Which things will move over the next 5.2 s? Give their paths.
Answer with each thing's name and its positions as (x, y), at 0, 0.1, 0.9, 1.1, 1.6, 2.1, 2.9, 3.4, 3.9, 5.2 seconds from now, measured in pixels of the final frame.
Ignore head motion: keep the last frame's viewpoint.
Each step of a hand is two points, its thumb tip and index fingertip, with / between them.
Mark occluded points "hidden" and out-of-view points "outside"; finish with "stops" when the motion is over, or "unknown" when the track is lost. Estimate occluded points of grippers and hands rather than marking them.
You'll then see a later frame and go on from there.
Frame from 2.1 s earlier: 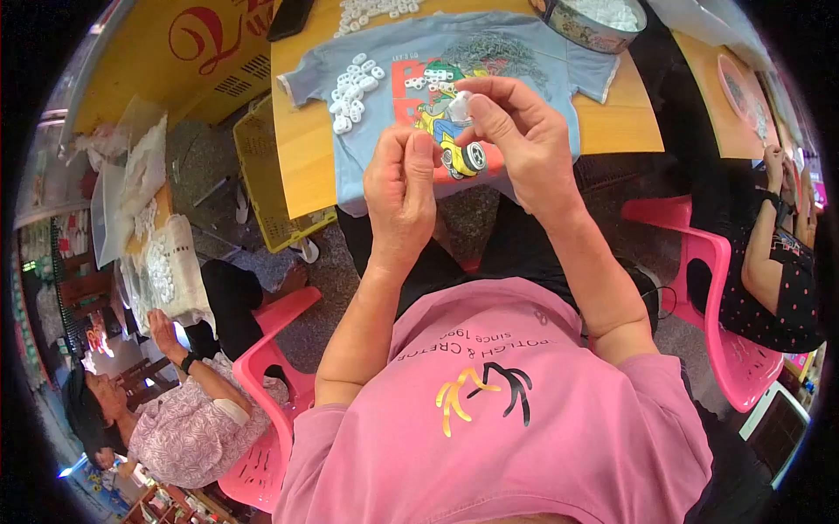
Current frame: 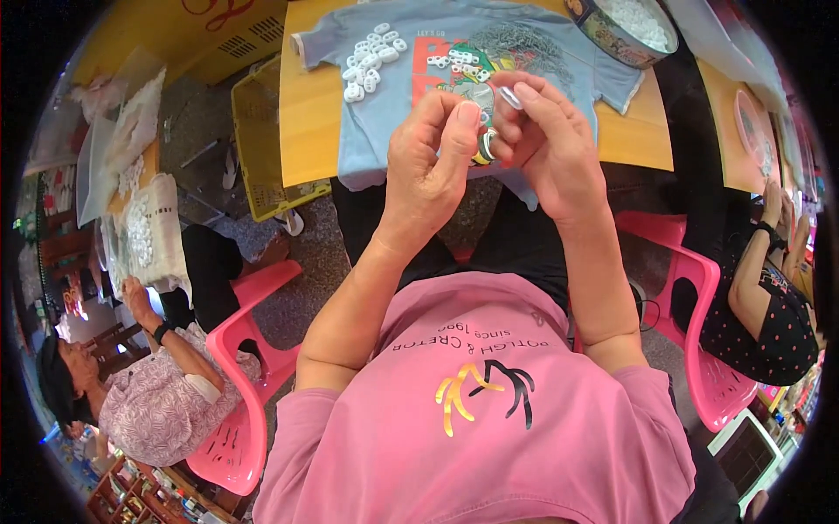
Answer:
white plastic oval cover: (511, 97) (517, 105) (487, 127) (484, 114) (478, 96) (515, 91) (519, 106) (519, 105) (508, 106) (518, 97)
left hand: (472, 109)/(474, 126) (472, 108)/(475, 127) (469, 114)/(478, 140) (471, 115)/(473, 136) (453, 100)/(458, 121) (462, 105)/(467, 129) (477, 105)/(491, 108) (477, 113)/(501, 108) (469, 107)/(495, 102) (477, 105)/(493, 107)
right hand: (526, 86)/(496, 76) (532, 79)/(496, 77) (501, 122)/(506, 113) (495, 123)/(503, 116) (483, 102)/(479, 101) (526, 92)/(507, 73) (540, 109)/(522, 90) (530, 116)/(527, 101) (515, 122)/(518, 100) (530, 104)/(523, 87)

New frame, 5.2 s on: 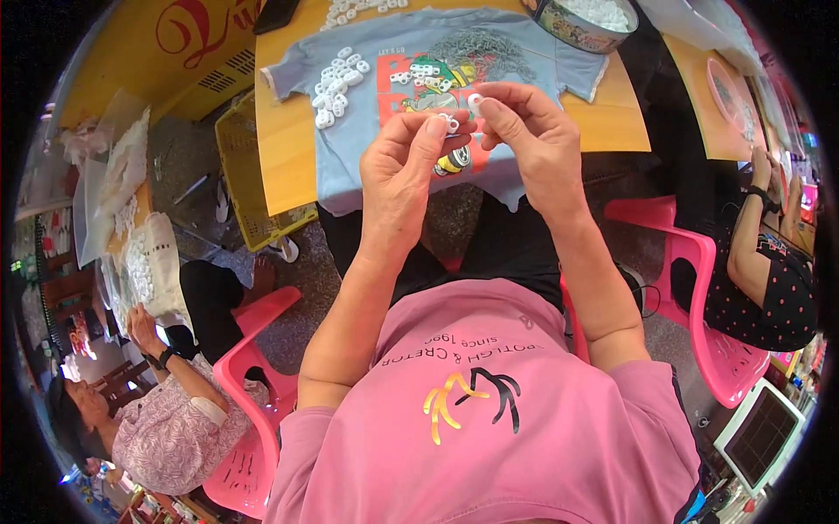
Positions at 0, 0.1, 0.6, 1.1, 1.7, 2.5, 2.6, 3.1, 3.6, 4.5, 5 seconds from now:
white plastic oval cover: (476, 102) (477, 102) (477, 110) (465, 116) (453, 115) (459, 146) (460, 149) (456, 150) hidden hidden hidden
white plastic oval housing: (448, 123) (455, 127) (463, 129) (461, 126) (451, 119) (460, 150) (461, 155) (457, 153) hidden hidden hidden
left hand: (434, 117)/(451, 116) (440, 119)/(455, 121) (453, 122)/(463, 126) (456, 122)/(458, 133) (447, 122)/(451, 135) (444, 149)/(493, 130) (436, 148)/(496, 132) (431, 147)/(494, 138) (443, 144)/(482, 141) (317, 130)/(294, 107) (379, 119)/(381, 106)
right hand: (488, 107)/(480, 91) (492, 105)/(481, 91) (494, 108)/(473, 94) (480, 116)/(464, 100) (466, 120)/(454, 105) (474, 142)/(476, 72) (474, 142)/(479, 70) (467, 147)/(477, 75) (458, 141)/(468, 83) (401, 73)/(402, 66) (386, 67)/(389, 62)

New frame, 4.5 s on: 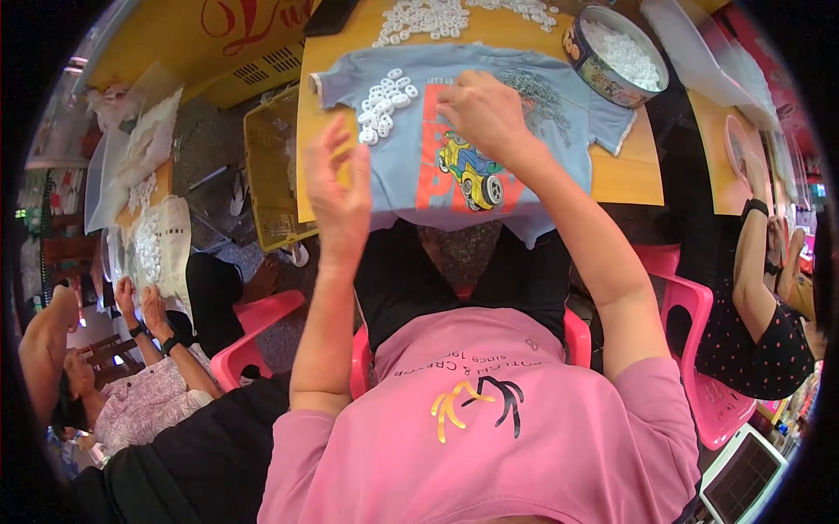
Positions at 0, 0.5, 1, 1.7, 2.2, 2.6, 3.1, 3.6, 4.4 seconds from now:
white plastic oval housing: hidden hidden (495, 158) (512, 177) (522, 184) (517, 183) (508, 175) (507, 175) (495, 166)
left hand: (361, 148)/(340, 121) (421, 147)/(424, 134) (493, 171)/(492, 161) (510, 182)/(509, 177) (513, 187)/(514, 176) (513, 190)/(512, 181) (503, 179)/(501, 172) (501, 180)/(500, 172) (490, 171)/(493, 166)
right hand: (443, 103)/(445, 96) (432, 96)/(434, 91) (505, 164)/(501, 146) (520, 183)/(519, 174) (529, 189)/(527, 176) (536, 182)/(536, 177) (536, 137)/(540, 131) (544, 152)/(545, 146) (553, 152)/(553, 141)

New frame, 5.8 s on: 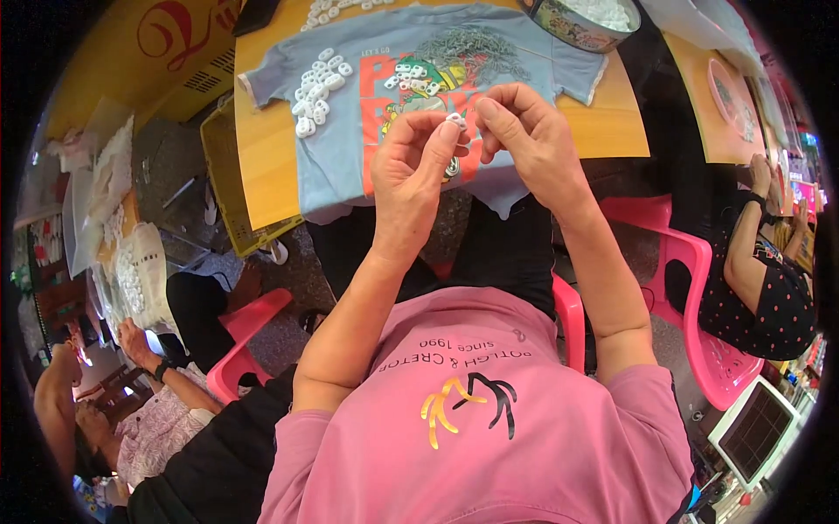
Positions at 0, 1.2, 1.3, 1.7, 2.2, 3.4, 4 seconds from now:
white plastic oval housing: (455, 121) (452, 124) (451, 123) (447, 124) (449, 120) (460, 133) (358, 137)
left hand: (452, 129)/(453, 122) (448, 132)/(447, 129) (448, 131)/(447, 129) (447, 132)/(444, 132) (448, 124)/(447, 125) (462, 140)/(457, 142) (359, 142)/(362, 144)
right hand: (483, 106)/(474, 109) (478, 110)/(464, 118) (477, 112)/(464, 119) (466, 119)/(459, 119) (473, 111)/(461, 114) (470, 137)/(482, 137) (352, 83)/(351, 79)

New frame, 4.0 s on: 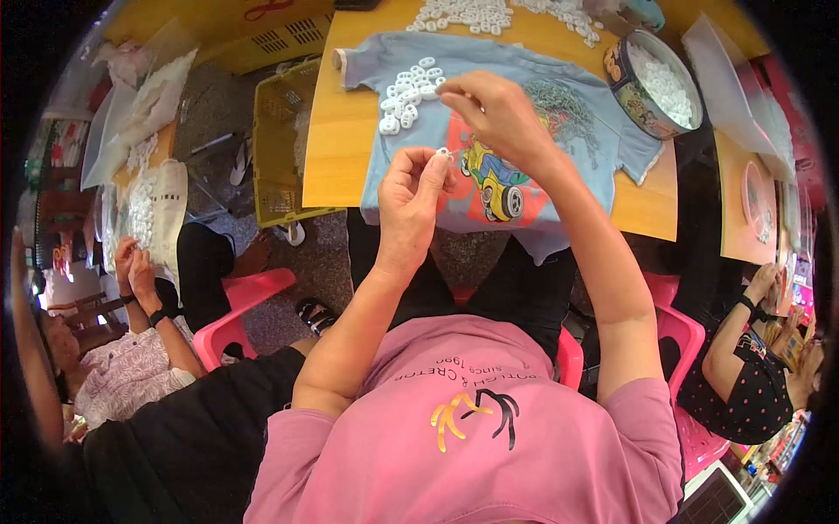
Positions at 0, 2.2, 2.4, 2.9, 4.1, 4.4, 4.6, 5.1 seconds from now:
white plastic oval housing: (443, 153) (529, 167) (537, 167) (541, 168) (534, 167) (531, 164) (528, 163) (525, 159)
white plastic oval cover: hidden (552, 167) (561, 162) (561, 159) (546, 161) (540, 160) (537, 159) (532, 154)
left hand: (444, 158)/(444, 160) (522, 170)/(526, 163) (531, 170)/(533, 162) (541, 174)/(537, 169) (534, 174)/(529, 169) (531, 172)/(526, 171) (528, 172)/(523, 169) (522, 171)/(517, 165)
right hand: (450, 100)/(448, 95) (562, 177)/(554, 160) (575, 174)/(563, 158) (573, 170)/(568, 157) (554, 174)/(555, 160) (552, 174)/(551, 159) (550, 173)/(549, 158) (544, 164)/(540, 150)

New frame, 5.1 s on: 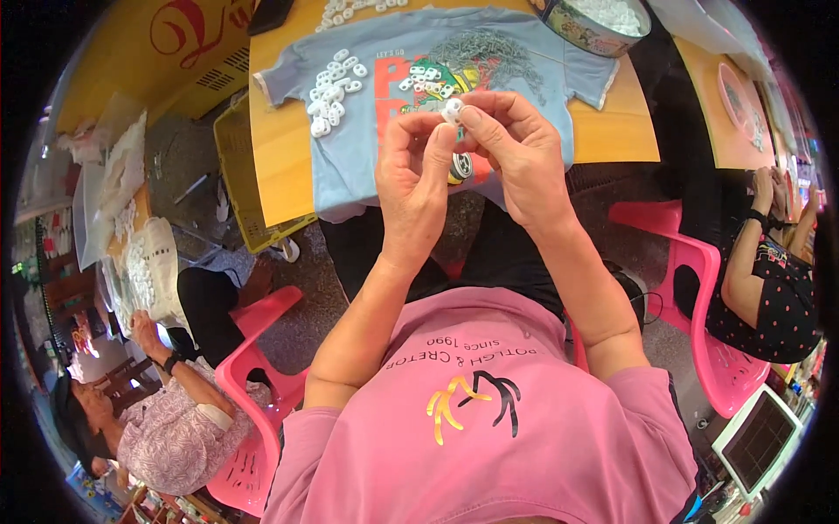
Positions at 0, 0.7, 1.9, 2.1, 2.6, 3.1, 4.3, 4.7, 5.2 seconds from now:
white plastic oval cover: (454, 109) (446, 131) hidden hidden hidden hidden hidden hidden hidden
white plastic oval housing: hidden hidden hidden hidden (395, 85) (445, 135) (453, 144) (450, 138) (449, 137)
left hand: (446, 129)/(442, 125) (454, 139)/(479, 137) (357, 144)/(344, 118) (377, 146)/(369, 123) (385, 124)/(386, 110) (443, 136)/(442, 130) (453, 146)/(453, 142) (447, 138)/(446, 135) (447, 137)/(446, 134)
right hand: (470, 115)/(464, 101) (466, 138)/(466, 85) (412, 82)/(409, 75) (412, 82)/(409, 74) (398, 76)/(390, 65) (468, 136)/(464, 126) (514, 89)/(521, 86) (526, 78)/(531, 75) (518, 79)/(525, 75)

